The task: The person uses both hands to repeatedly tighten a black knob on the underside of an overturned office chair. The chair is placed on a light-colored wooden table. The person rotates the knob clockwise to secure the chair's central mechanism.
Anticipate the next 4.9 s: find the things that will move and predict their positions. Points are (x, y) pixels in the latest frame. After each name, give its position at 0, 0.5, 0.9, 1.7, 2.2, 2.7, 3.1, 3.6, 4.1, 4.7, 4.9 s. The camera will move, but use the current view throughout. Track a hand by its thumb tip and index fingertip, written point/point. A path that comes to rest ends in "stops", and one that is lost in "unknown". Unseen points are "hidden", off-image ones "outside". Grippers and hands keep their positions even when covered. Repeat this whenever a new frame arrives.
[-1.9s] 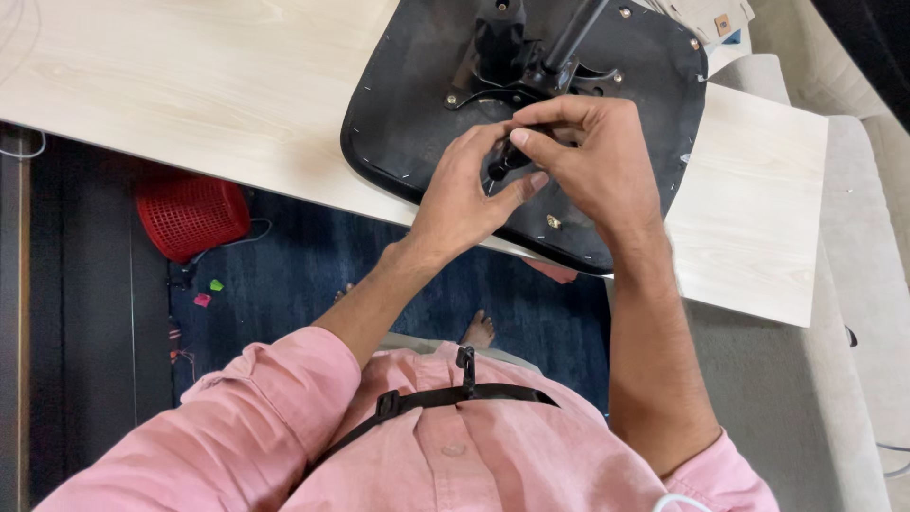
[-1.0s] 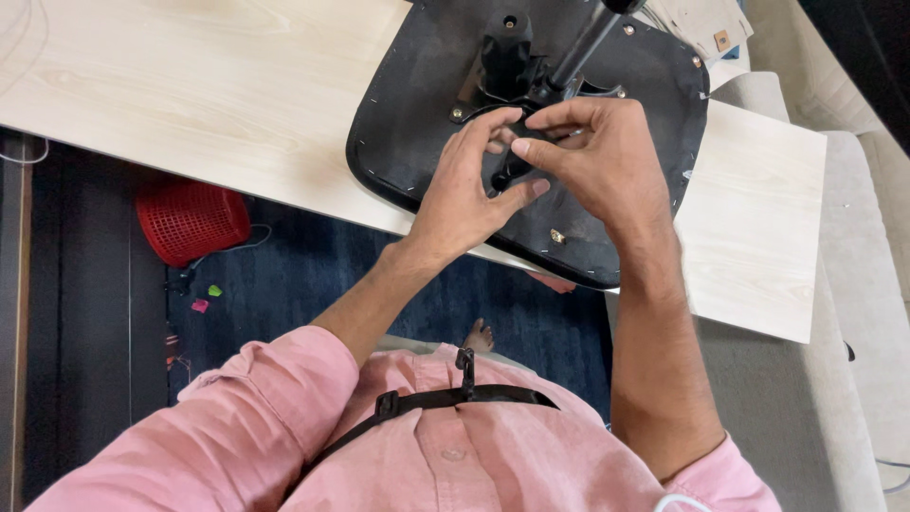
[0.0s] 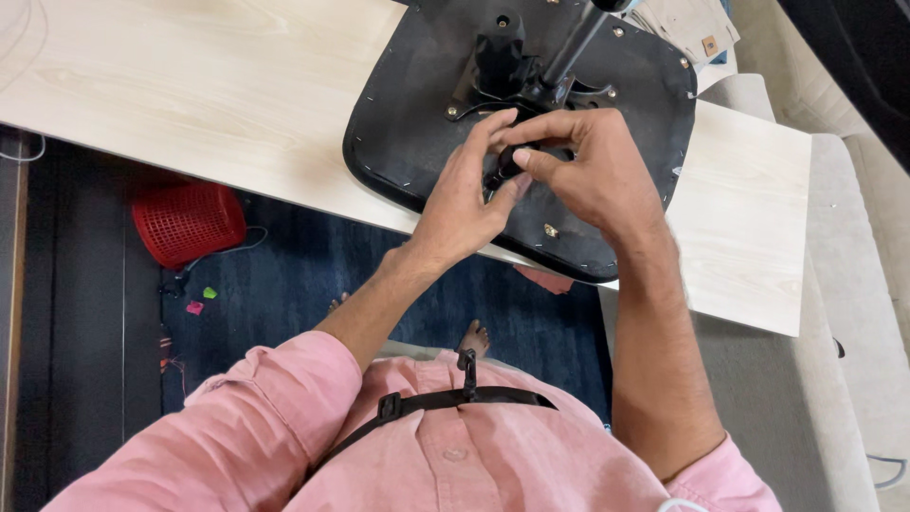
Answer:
left hand: (525, 181)/(511, 110) (526, 177)/(501, 110) (518, 182)/(507, 120) (520, 167)/(509, 104) (533, 183)/(522, 104) (546, 189)/(522, 132) (529, 184)/(523, 141) (538, 186)/(523, 129) (527, 180)/(519, 129) (528, 182)/(518, 100) (535, 183)/(509, 108)
right hand: (513, 155)/(502, 130) (512, 145)/(517, 119) (518, 157)/(512, 129) (510, 153)/(509, 114) (508, 151)/(504, 126) (518, 136)/(522, 123) (526, 144)/(524, 124) (524, 151)/(532, 135) (508, 145)/(521, 136) (515, 147)/(513, 119) (518, 148)/(543, 138)

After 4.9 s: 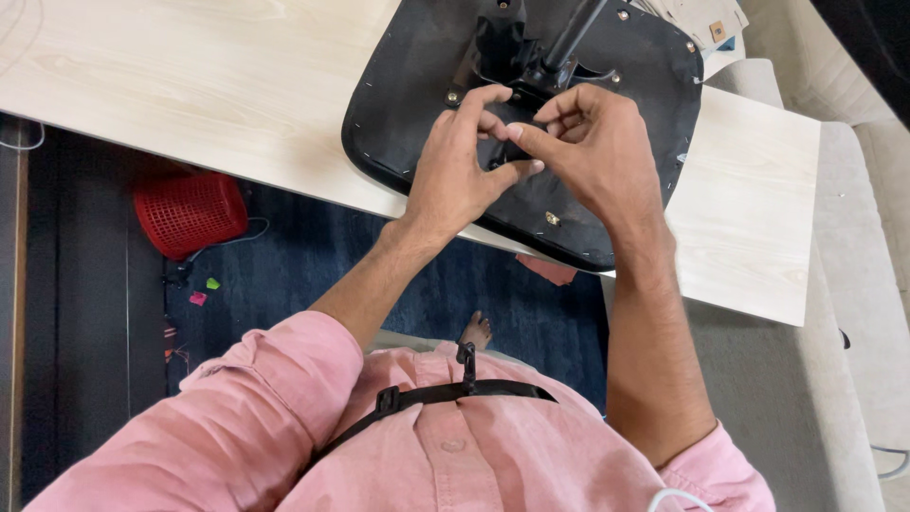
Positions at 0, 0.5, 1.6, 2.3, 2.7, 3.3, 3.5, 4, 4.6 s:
black ball-topped knob handle: (513, 149) (520, 138) (502, 140) (509, 148) (521, 139) (517, 134) (514, 128) (504, 124) (504, 148)
left hand: (536, 169)/(509, 92) (520, 164)/(518, 95) (527, 165)/(493, 70) (537, 170)/(531, 98) (534, 165)/(521, 99) (530, 164)/(512, 83) (524, 153)/(512, 88) (513, 149)/(507, 80) (531, 163)/(507, 96)
right hand: (518, 133)/(544, 123) (498, 135)/(509, 105) (502, 136)/(508, 107) (508, 140)/(521, 105) (515, 143)/(531, 108) (520, 140)/(520, 103) (509, 142)/(517, 100) (508, 134)/(499, 95) (501, 124)/(525, 111)

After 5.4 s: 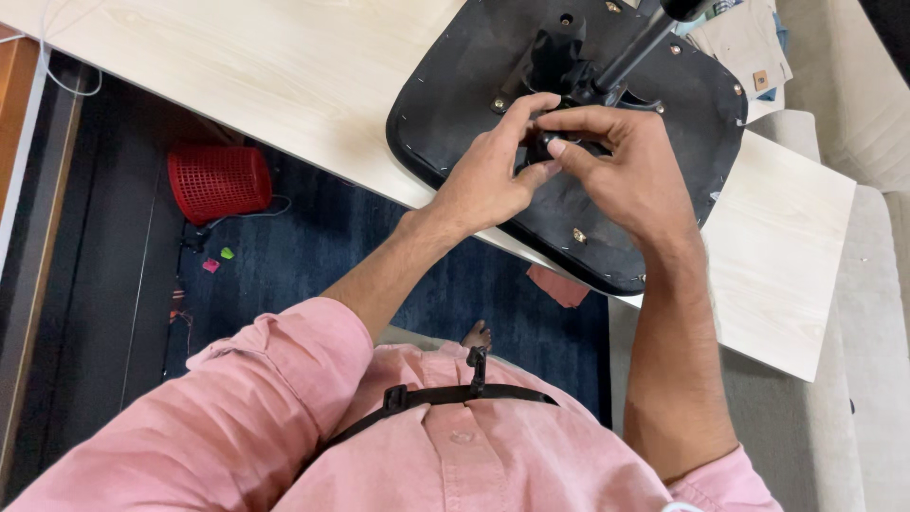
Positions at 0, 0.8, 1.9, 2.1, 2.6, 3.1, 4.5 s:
black ball-topped knob handle: (543, 146) (541, 150) (542, 171) (558, 153) (550, 163) stops
left hand: (559, 169)/(558, 95) (568, 170)/(546, 92) (568, 189)/(558, 101) (562, 184)/(560, 114) (552, 189)/(560, 115) (542, 195)/(550, 124) (550, 192)/(554, 131)
right hand: (551, 149)/(541, 119) (540, 119)/(558, 103) (543, 155)/(553, 132) (548, 154)/(547, 130) (547, 170)/(537, 143) (528, 173)/(528, 138) (536, 162)/(548, 137)

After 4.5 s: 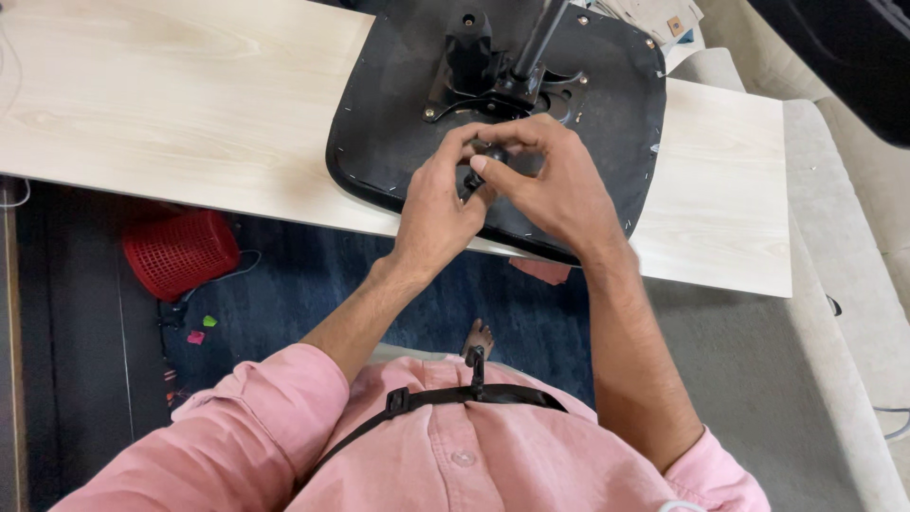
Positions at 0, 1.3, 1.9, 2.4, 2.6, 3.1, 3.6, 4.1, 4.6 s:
left hand: (498, 186)/(486, 128) (507, 192)/(489, 133) (506, 185)/(498, 121) (510, 193)/(498, 119) (505, 179)/(500, 119) (502, 189)/(500, 155) stops
right hand: (475, 162)/(482, 135) (483, 158)/(495, 139) (493, 175)/(481, 148) (500, 172)/(499, 146) (505, 169)/(503, 129) (490, 174)/(494, 134) (476, 176)/(463, 159) (482, 175)/(477, 147) (491, 147)/(502, 146)

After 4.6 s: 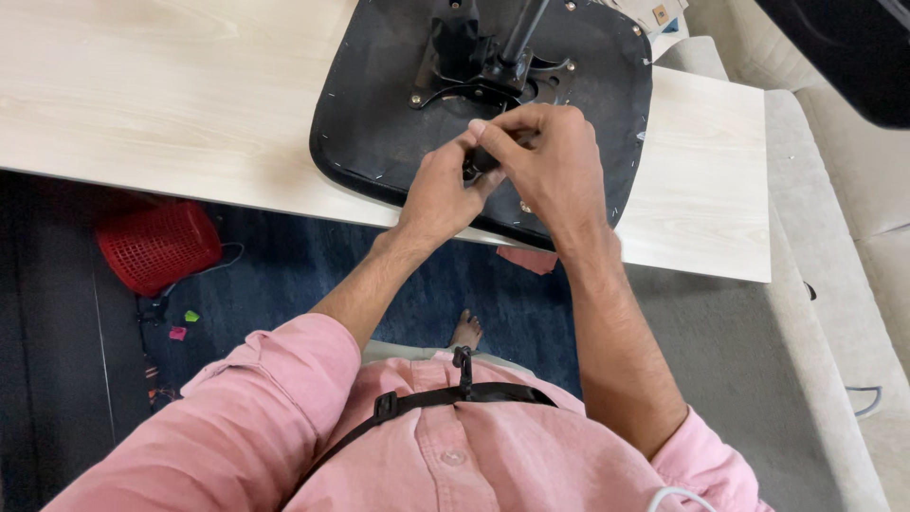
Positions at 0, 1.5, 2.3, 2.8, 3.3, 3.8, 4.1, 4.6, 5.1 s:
black ball-topped knob handle: (483, 158) (489, 149) (489, 142) (481, 146) (484, 152) (488, 146) (488, 139) stops
left hand: (503, 173)/(496, 143) (500, 172)/(488, 98) (488, 172)/(482, 101) (492, 171)/(479, 109) (501, 164)/(482, 97) (490, 167)/(477, 95) (496, 166)/(485, 107) (503, 166)/(480, 81) (488, 159)/(479, 88)
right hand: (485, 135)/(497, 134) (484, 161)/(484, 128) (467, 154)/(481, 111) (475, 159)/(469, 118) (481, 153)/(471, 125) (491, 145)/(484, 120) (487, 147)/(495, 114) (478, 144)/(493, 111) (474, 150)/(492, 111)

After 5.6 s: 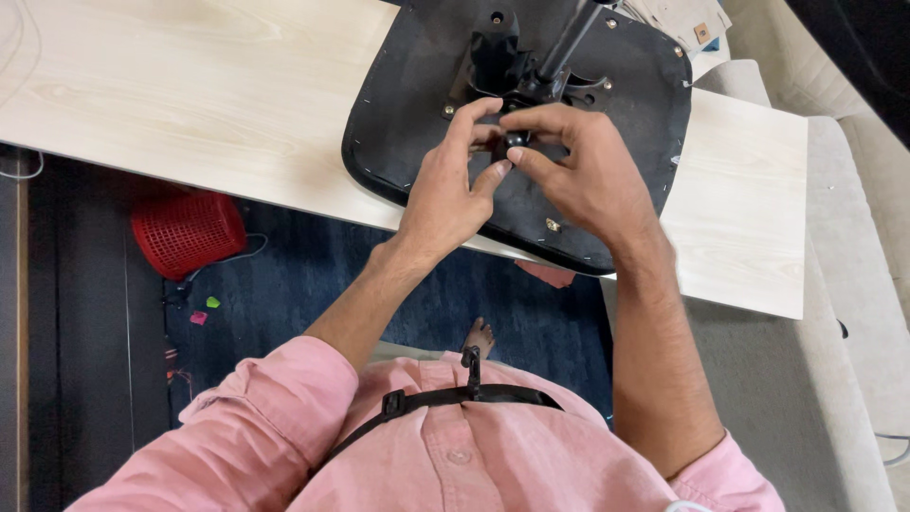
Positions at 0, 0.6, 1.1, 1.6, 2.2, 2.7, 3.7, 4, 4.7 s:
black ball-topped knob handle: (512, 142) (512, 149) (508, 165) (500, 152) (503, 157) (511, 153) (502, 168) stops
left hand: (511, 167)/(499, 96) (513, 172)/(514, 108) (522, 191)/(513, 149) (502, 180)/(497, 111) (507, 186)/(506, 114) (514, 173)/(504, 139) (517, 195)/(497, 103) (506, 194)/(506, 114) (522, 192)/(502, 114)
right hand: (508, 156)/(509, 123) (514, 169)/(513, 126) (494, 168)/(499, 140) (494, 172)/(496, 123) (495, 179)/(490, 135) (507, 169)/(501, 133) (491, 170)/(486, 146) (483, 174)/(490, 142) (493, 170)/(506, 153)

